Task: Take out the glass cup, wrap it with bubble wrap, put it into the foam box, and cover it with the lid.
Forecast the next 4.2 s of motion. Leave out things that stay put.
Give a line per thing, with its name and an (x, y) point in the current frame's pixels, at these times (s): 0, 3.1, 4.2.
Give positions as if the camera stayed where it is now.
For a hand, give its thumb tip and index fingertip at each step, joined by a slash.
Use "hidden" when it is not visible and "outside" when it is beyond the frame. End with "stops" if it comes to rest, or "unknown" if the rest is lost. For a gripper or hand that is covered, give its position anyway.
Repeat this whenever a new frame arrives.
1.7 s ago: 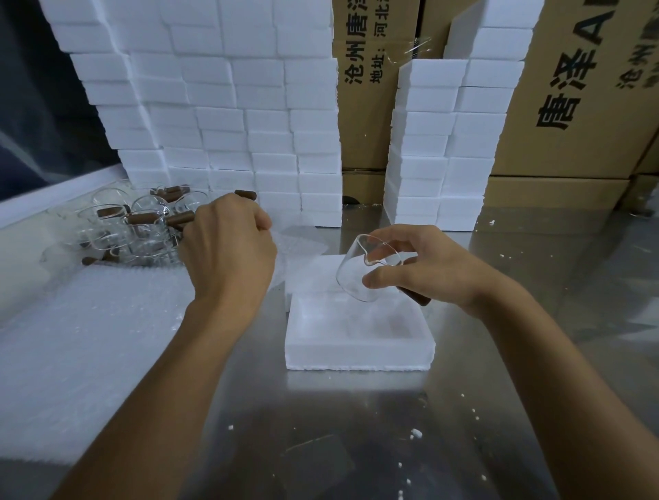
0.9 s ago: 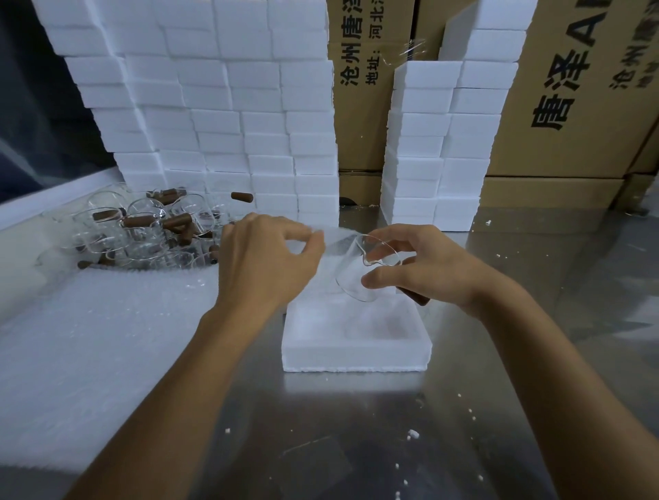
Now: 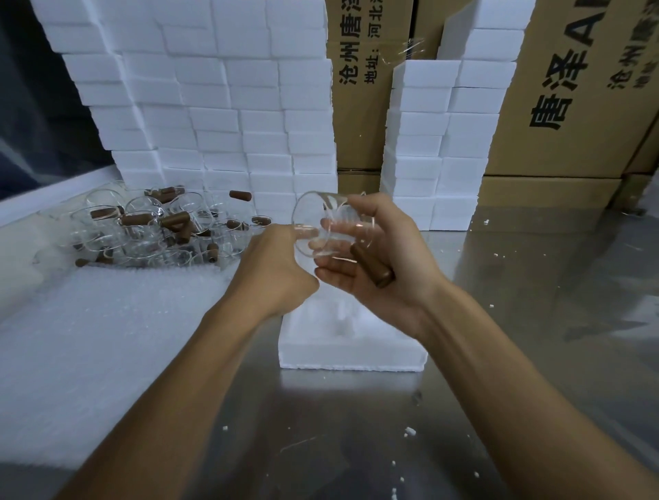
glass cup with wooden handle: (332, 227) (311, 276) (282, 260)
bubble wrap pouch: (314, 294) (342, 284) (325, 255)
left hand: (306, 281)/(320, 238) (325, 250)/(304, 251) (293, 226)/(285, 227)
right hand: (343, 204)/(322, 229) (377, 283)/(356, 280) (410, 222)/(424, 222)

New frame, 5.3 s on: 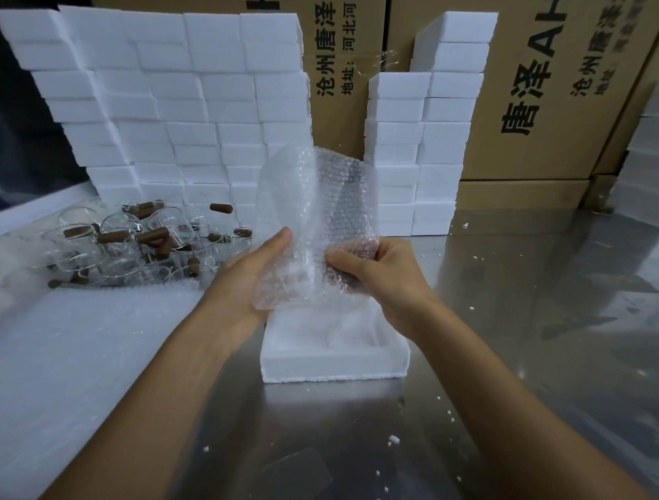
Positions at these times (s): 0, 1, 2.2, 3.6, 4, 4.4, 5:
glass cup with wooden handle: (297, 274) (288, 279) (298, 282) (335, 278) (327, 277) (336, 276) (321, 272)
bubble wrap pouch: (316, 232) (296, 251) (298, 272) (338, 265) (328, 265) (340, 264) (325, 254)
left hand: (296, 236)/(301, 242) (283, 238)/(282, 245) (291, 222)/(297, 231) (358, 313)/(337, 281) (356, 311)/(316, 299) (360, 286)/(344, 240) (350, 287)/(330, 269)
right hand: (326, 255)/(328, 258) (343, 230)/(370, 211) (335, 242)/(341, 281) (376, 225)/(383, 265) (362, 225)/(370, 268) (381, 225)/(388, 261) (343, 242)/(339, 230)

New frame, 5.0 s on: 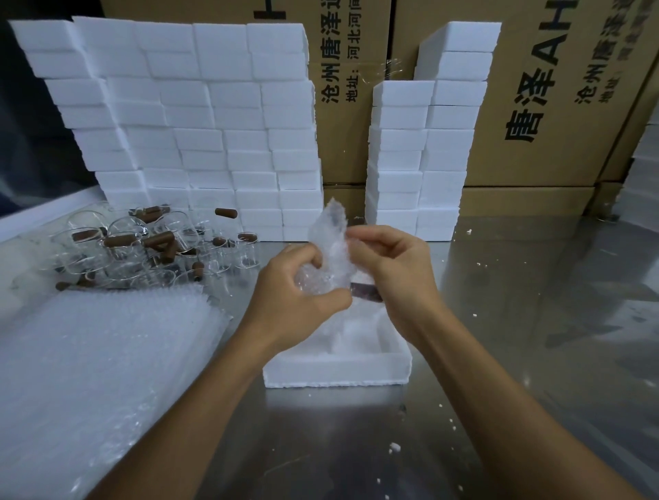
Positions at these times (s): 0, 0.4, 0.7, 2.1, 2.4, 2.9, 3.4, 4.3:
glass cup with wooden handle: (323, 278) (309, 279) (310, 279) (323, 281) (331, 289) (336, 305) (326, 277) (317, 282)
bubble wrap pouch: (327, 260) (306, 273) (310, 274) (329, 281) (335, 287) (338, 302) (330, 273) (320, 280)
left hand: (352, 293)/(332, 275) (340, 290)/(311, 255) (337, 291)/(306, 275) (317, 273)/(336, 259) (320, 312)/(332, 264) (331, 341)/(336, 281) (335, 315)/(322, 279) (325, 309)/(311, 246)
right hand: (346, 248)/(342, 236) (304, 266)/(331, 309) (296, 273)/(322, 299) (331, 260)/(312, 272) (337, 305)/(322, 282) (353, 328)/(330, 297) (359, 226)/(355, 254) (346, 246)/(343, 251)

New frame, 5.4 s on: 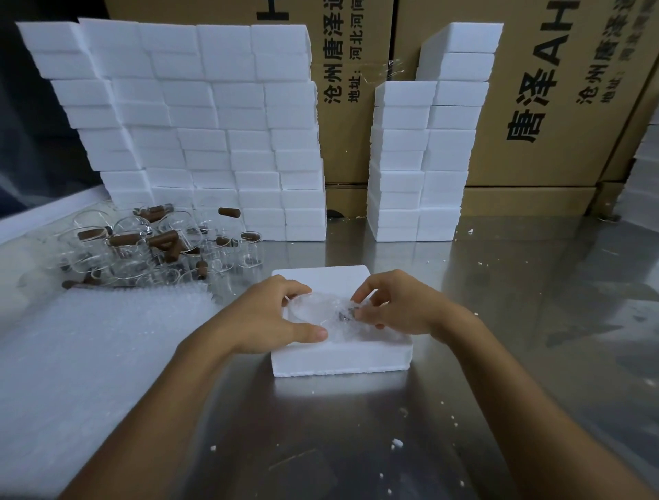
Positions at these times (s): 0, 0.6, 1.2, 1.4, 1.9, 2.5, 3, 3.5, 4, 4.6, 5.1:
white foam box base: (341, 344) (341, 344) (341, 344) (341, 344) (341, 344) (345, 354) (342, 354) (341, 357) (338, 375) (339, 380) (356, 382)
white foam lid: (322, 280) (322, 280) (328, 264) (334, 286) (344, 306) (348, 306) (346, 306) (346, 309) (347, 315) (349, 313) (349, 318)
left hand: (327, 331)/(311, 285) (310, 277)/(285, 259) (275, 232)/(253, 228) (291, 258)/(286, 256) (300, 272)/(293, 278) (306, 289)/(301, 283) (294, 285)/(304, 280) (300, 283)/(317, 284) (296, 295)/(294, 303) (325, 311)/(309, 273) (329, 368)/(311, 289)
right hand: (350, 312)/(352, 306) (358, 270)/(372, 255) (385, 228)/(395, 228) (367, 253)/(377, 268) (371, 273)/(379, 281) (374, 264)/(370, 275) (372, 261)/(370, 278) (374, 275)/(364, 275) (369, 343)/(377, 285) (366, 356)/(385, 285) (385, 367)/(389, 295)

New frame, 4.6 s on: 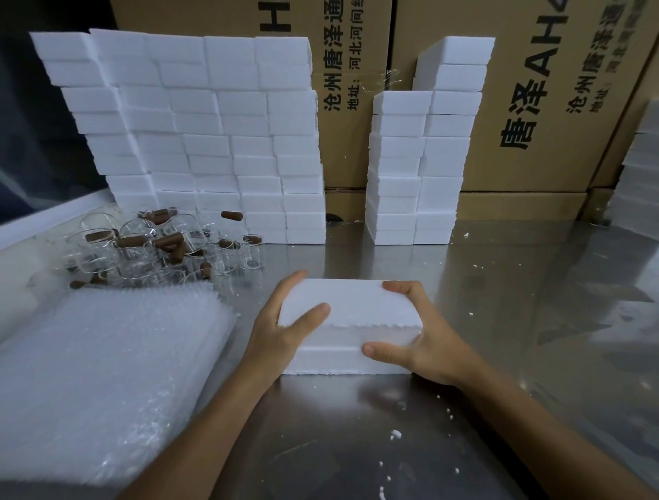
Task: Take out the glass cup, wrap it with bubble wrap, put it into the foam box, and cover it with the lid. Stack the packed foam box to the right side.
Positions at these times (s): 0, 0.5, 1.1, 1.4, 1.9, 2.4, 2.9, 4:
white foam box base: (345, 361) (358, 364) (356, 336) (364, 336) (378, 296) (402, 64) hidden (395, 86)
white foam lid: (350, 310) (350, 316) (352, 294) (350, 292) (369, 262) (403, 40) hidden (402, 59)
left hand: (327, 309)/(311, 273) (330, 363)/(313, 288) (338, 298)/(282, 282) (343, 287)/(294, 278) (334, 292)/(333, 291) (346, 315)/(344, 324) unknown
right hand: (366, 352)/(384, 285) (384, 362)/(387, 294) (372, 344)/(395, 287) (365, 376)/(387, 289) (385, 329)/(398, 267) (410, 110)/(430, 34) unknown

